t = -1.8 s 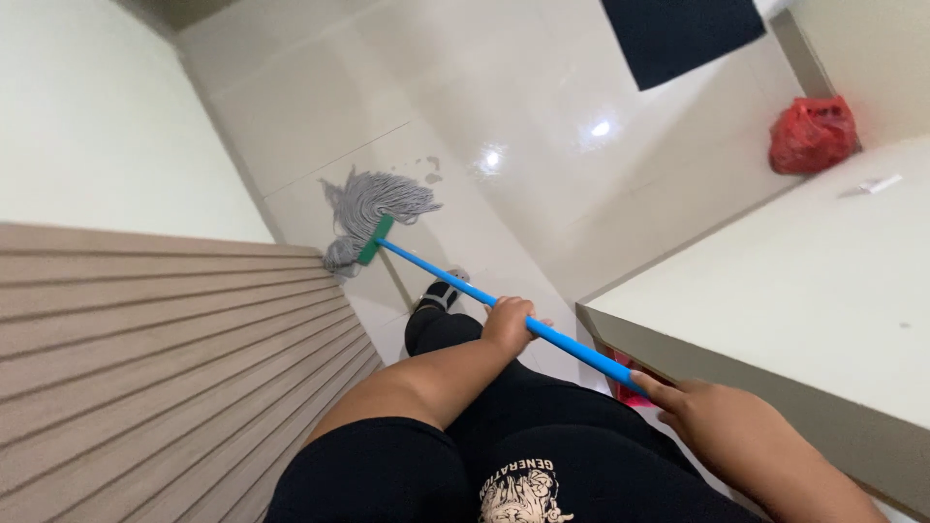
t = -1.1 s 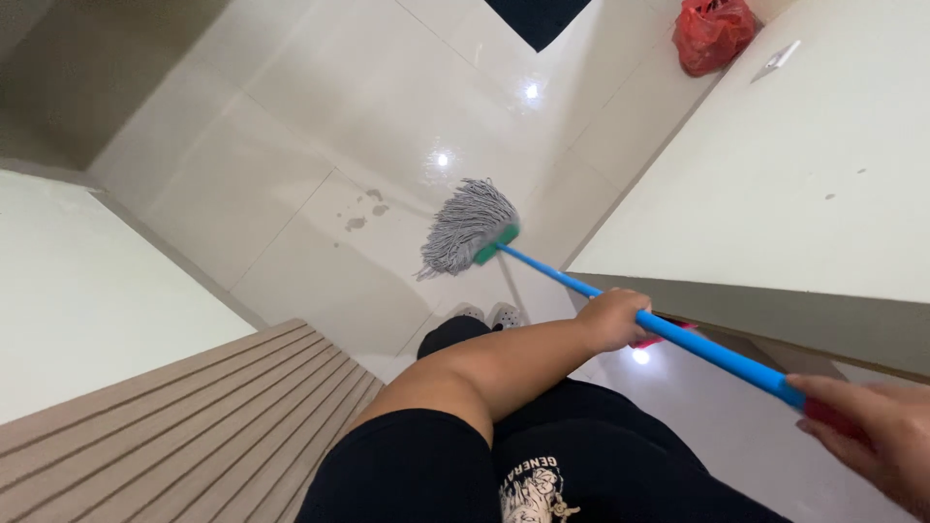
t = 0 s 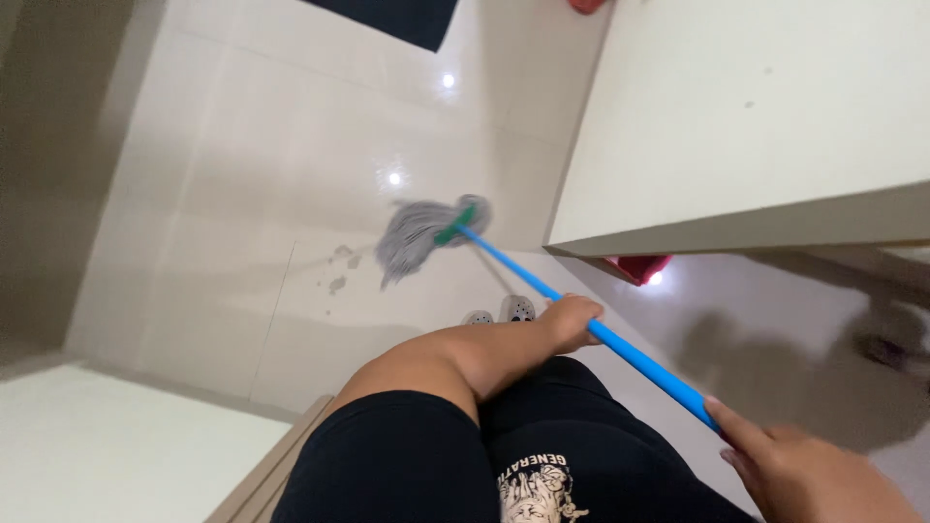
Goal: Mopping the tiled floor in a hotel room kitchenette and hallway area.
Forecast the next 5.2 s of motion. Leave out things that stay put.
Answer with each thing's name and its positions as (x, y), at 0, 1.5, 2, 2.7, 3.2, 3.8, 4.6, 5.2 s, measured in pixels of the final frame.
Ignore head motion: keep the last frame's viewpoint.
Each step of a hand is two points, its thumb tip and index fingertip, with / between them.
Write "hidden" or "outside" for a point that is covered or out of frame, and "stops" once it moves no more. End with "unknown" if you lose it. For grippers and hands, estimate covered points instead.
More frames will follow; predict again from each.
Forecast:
blue-handled string mop: (523, 275) (553, 249) (522, 223) (460, 306) (577, 281) (502, 283) (468, 304) (378, 406)
left hand: (602, 342)/(591, 330) (603, 312)/(588, 304) (583, 294)/(567, 286) (545, 340)/(533, 336) (662, 349)/(651, 337) (601, 301)/(589, 295) (573, 315)/(557, 320) (478, 359)/(470, 368)
right hand: (733, 457)/(722, 419) (725, 427)/(709, 379) (675, 414)/(653, 353) (702, 408)/(659, 374) (835, 456)/(807, 405) (724, 344)/(703, 314) (714, 372)/(677, 323) (539, 414)/(508, 378)

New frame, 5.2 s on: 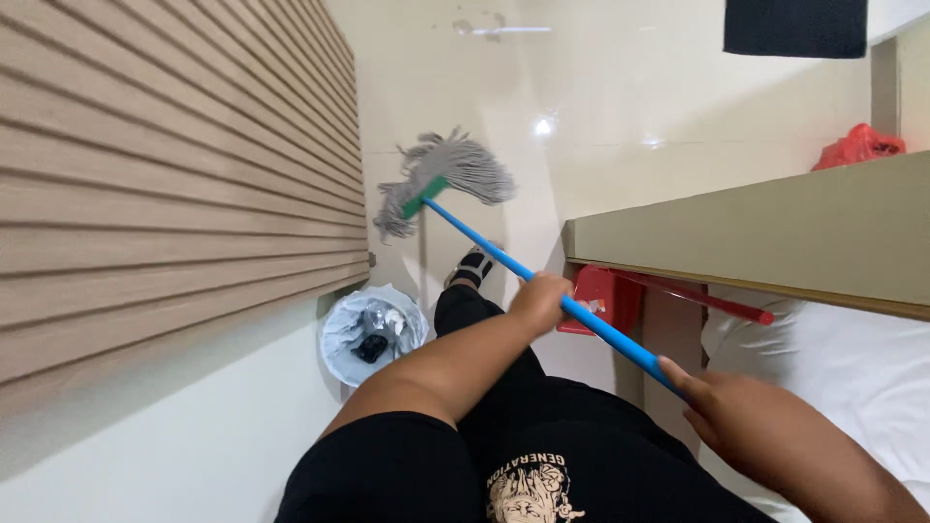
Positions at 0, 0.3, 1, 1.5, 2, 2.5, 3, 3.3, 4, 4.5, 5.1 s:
blue-handled string mop: (491, 250) (455, 249) (582, 279) (458, 260) (595, 237) (479, 181) (414, 101) (450, 130) (579, 250) (485, 156) (514, 200)
left hand: (584, 310)/(566, 307) (556, 308)/(537, 306) (667, 353)/(647, 343) (557, 307)/(534, 306) (629, 317)/(632, 308) (535, 262)/(528, 250) (468, 263)/(453, 212) (452, 255)/(433, 205) (627, 364)/(651, 351) (535, 239)/(542, 204) (599, 298)/(600, 267)
right hand: (693, 419)/(671, 365) (661, 404)/(632, 360) (786, 496)/(765, 428) (667, 403)/(636, 360) (702, 451)/(713, 396) (607, 345)/(594, 308) (515, 225)/(498, 193) (590, 258)/(569, 221) (735, 484)/(734, 449) (613, 309)/(610, 276) (693, 382)/(693, 337)

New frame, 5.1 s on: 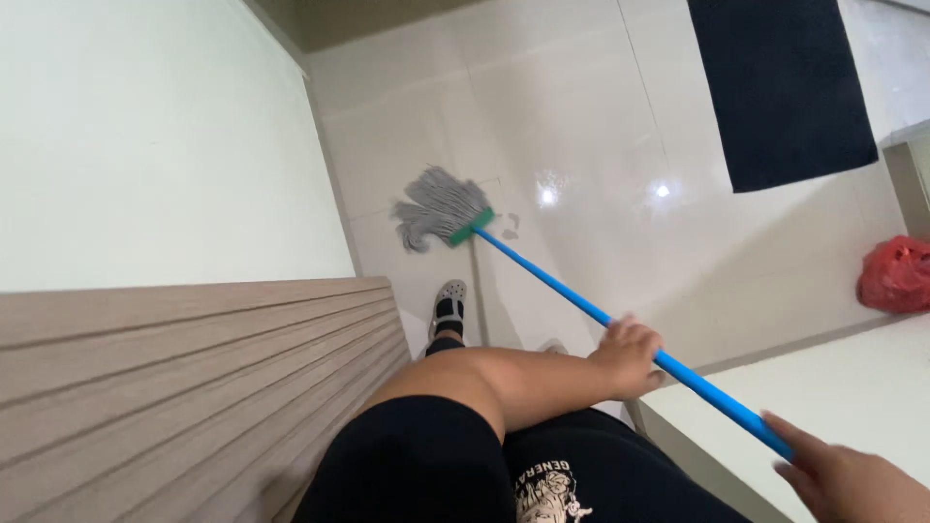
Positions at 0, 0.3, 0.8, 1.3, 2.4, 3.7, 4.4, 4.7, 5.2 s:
blue-handled string mop: (559, 289) (556, 303) (434, 240) (495, 293) (703, 309) (479, 262) (438, 183) (314, 112) (359, 95)
left hand: (655, 381)/(651, 349) (651, 379)/(646, 365) (491, 308)/(493, 291) (578, 360)/(577, 347) (722, 404)/(721, 389) (556, 345)/(554, 338) (509, 254)/(511, 246) (371, 209)/(370, 174) (381, 197)/(377, 140)
right hand: (775, 471)/(763, 420) (782, 481)/(770, 427) (563, 367)/(547, 334) (686, 433)/(663, 395) outside/(841, 500) (667, 433)/(656, 386) (583, 327)/(587, 303) (413, 209)/(410, 183) (448, 207)/(447, 183)

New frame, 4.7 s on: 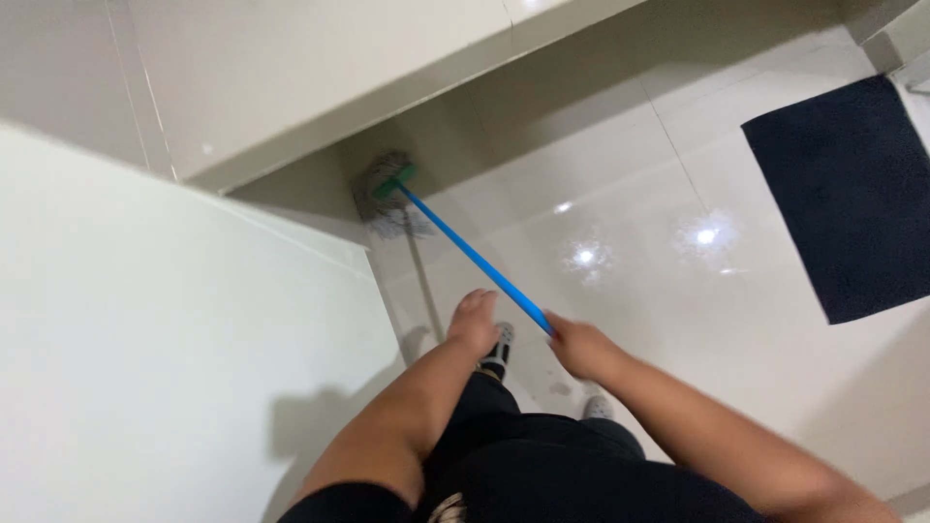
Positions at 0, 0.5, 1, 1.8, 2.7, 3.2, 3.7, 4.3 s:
blue-handled string mop: (462, 245) (505, 232) (705, 415) (725, 300) (564, 245) (566, 254) (574, 218) (747, 292)
left hand: (494, 326)/(494, 293) (509, 317)/(507, 265) (699, 501)/(705, 492) (701, 376)/(707, 362) (604, 258)/(593, 234) (554, 303)/(563, 297) (562, 260)/(556, 229) (683, 352)/(710, 319)
right hand: (552, 338)/(545, 310) (585, 337)/(580, 311) outside (763, 522)/(769, 486) (657, 371)/(652, 351) (661, 390)/(658, 371) (674, 326)/(666, 313) (783, 470)/(776, 456)

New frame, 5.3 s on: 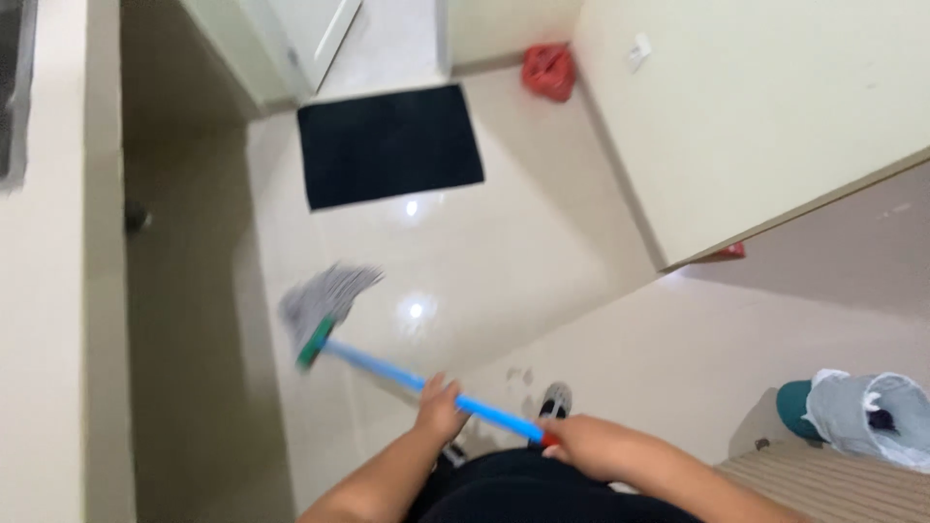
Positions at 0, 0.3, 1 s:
blue-handled string mop: (404, 379) (392, 429) (652, 306)
left hand: (469, 407)/(459, 390) (435, 432)/(424, 423) (654, 363)/(653, 350)
right hand: (546, 454)/(536, 430) (561, 447)/(552, 436) (873, 447)/(852, 438)

